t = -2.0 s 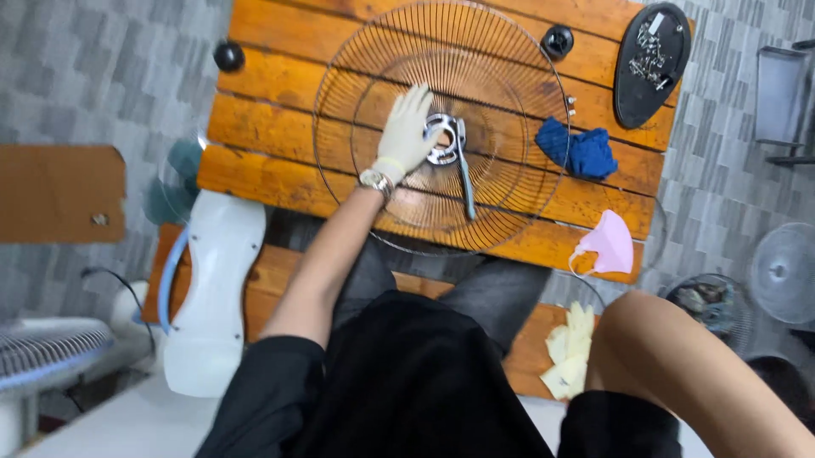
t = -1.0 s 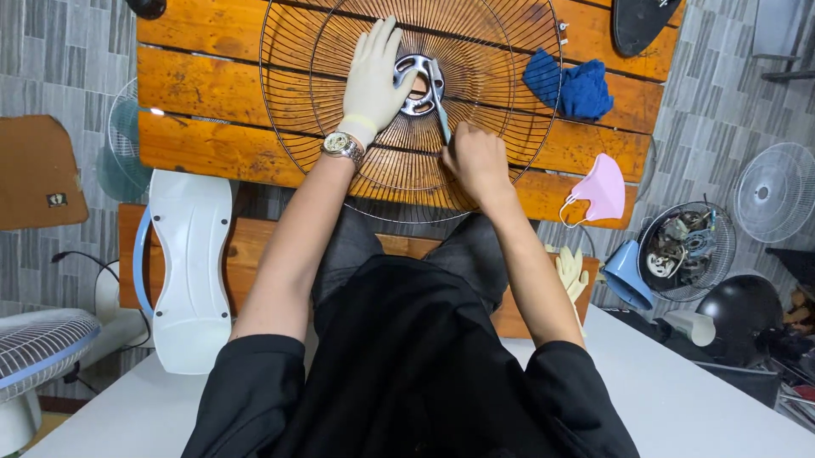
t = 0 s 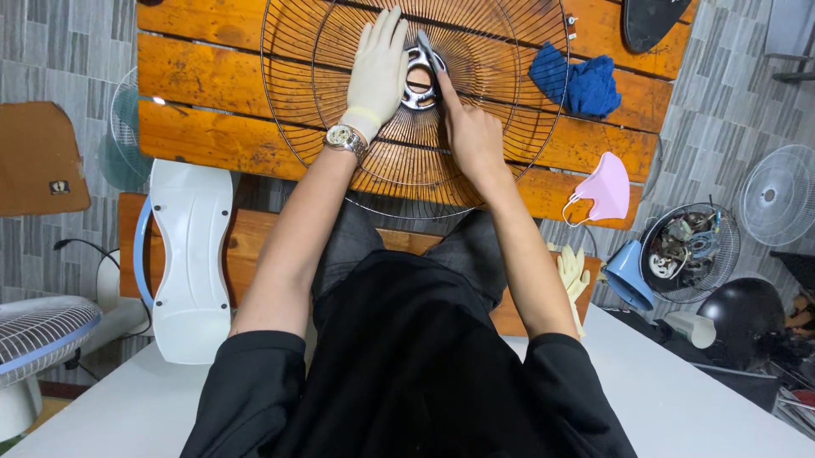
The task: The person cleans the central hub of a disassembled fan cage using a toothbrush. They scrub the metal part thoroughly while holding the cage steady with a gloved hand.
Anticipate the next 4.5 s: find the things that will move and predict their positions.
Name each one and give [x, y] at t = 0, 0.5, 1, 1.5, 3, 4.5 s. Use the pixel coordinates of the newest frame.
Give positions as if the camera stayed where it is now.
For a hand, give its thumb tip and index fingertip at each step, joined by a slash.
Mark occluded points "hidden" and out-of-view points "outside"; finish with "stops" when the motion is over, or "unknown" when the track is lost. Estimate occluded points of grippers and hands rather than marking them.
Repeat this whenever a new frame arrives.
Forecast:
wire fan cage with metal hub: [419, 78] [421, 77] [420, 79] [422, 82] [421, 90] [441, 87]
gray toothbrush: [441, 73] [462, 60] [471, 50] [459, 71] [456, 77] [445, 26]
left hand: [407, 51]/[407, 19] [404, 49]/[406, 19] [403, 50]/[405, 22] [406, 52]/[411, 24] [427, 93]/[406, 36] [440, 86]/[426, 36]
right hand: [456, 112]/[445, 74] [487, 104]/[467, 59] [482, 82]/[470, 43] [464, 112]/[461, 71] [467, 118]/[461, 71] [462, 64]/[444, 12]

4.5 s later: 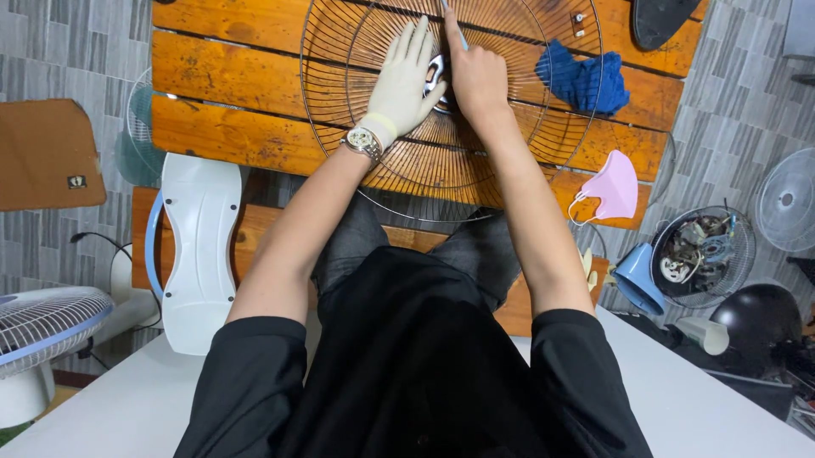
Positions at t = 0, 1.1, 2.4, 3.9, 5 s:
gray toothbrush: [453, 23] [457, 46] [450, 16] [460, 67] [447, 12]
right hand: [469, 60]/[452, 9] [473, 83]/[464, 42] [455, 49]/[453, 8] [477, 106]/[464, 63] [460, 53]/[450, 5]

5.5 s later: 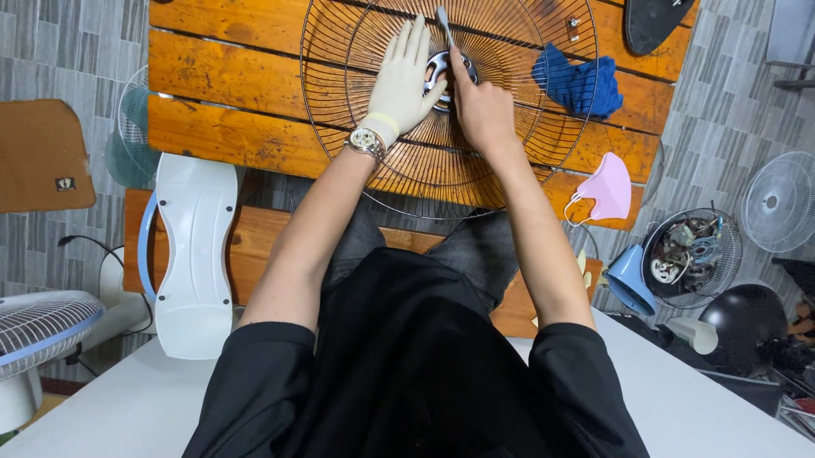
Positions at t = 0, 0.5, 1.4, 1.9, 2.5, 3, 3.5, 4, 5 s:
gray toothbrush: [452, 46] [454, 67] [453, 52] [458, 77] [455, 78] [456, 45] [459, 58] [452, 62] [454, 52]
left hand: [448, 77]/[429, 27] [450, 74]/[430, 25] [447, 74]/[429, 25] [449, 75]/[429, 26] [447, 76]/[428, 26] [444, 91]/[440, 49] [455, 110]/[450, 94] [455, 114]/[446, 86] [451, 82]/[443, 80]
right hand: [452, 82]/[454, 47] [472, 114]/[458, 69] [466, 95]/[458, 54] [476, 123]/[461, 75] [471, 121]/[457, 77] [454, 79]/[459, 43] [460, 95]/[464, 59] [465, 106]/[456, 63] [458, 91]/[458, 54]

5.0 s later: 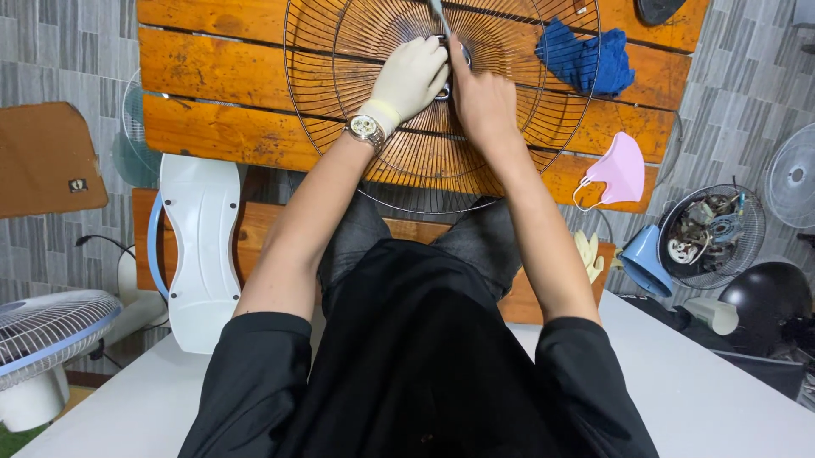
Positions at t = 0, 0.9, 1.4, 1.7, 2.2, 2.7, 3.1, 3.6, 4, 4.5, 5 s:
gray toothbrush: [450, 33] [452, 56] [451, 55] [442, 32] [447, 40] [453, 59] [448, 30] [453, 39] [452, 29] [449, 13] [454, 37]
left hand: [448, 65]/[440, 64] [419, 32]/[416, 40] outside/[284, 5] [302, 11]/[289, 22] [310, 17]/[297, 13] [309, 17]/[296, 13] [308, 24]/[293, 31] [306, 29]/[299, 9] [303, 32]/[302, 32] [303, 32]/[306, 26] [301, 33]/[293, 8]
right hand: [456, 74]/[455, 35] [454, 96]/[456, 57] [453, 95]/[453, 55] [446, 73]/[446, 33] [456, 77]/[452, 39] [458, 97]/[458, 56] [456, 61]/[455, 25] [454, 68]/[455, 31] [458, 58]/[454, 22] [452, 36]/[450, 8] [455, 60]/[452, 32]

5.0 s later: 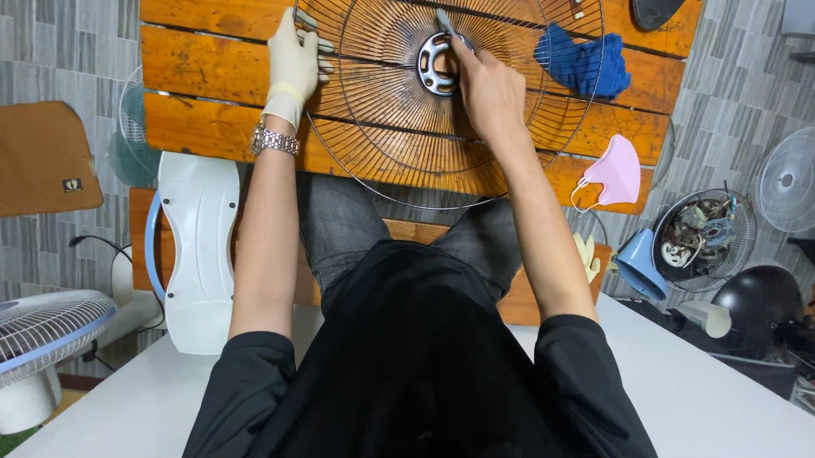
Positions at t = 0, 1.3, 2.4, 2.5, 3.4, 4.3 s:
gray toothbrush: [458, 41] [450, 20] [456, 21] stops
left hand: [306, 35]/[298, 11] [318, 17]/[315, 10] [318, 18]/[313, 5] [319, 16]/[315, 9] [316, 19]/[317, 12] [317, 18]/[313, 1]
right hand: [459, 63]/[456, 37] [462, 43]/[454, 15] [464, 50]/[462, 17] [458, 53]/[461, 22] [465, 49]/[464, 17] [474, 63]/[467, 22]

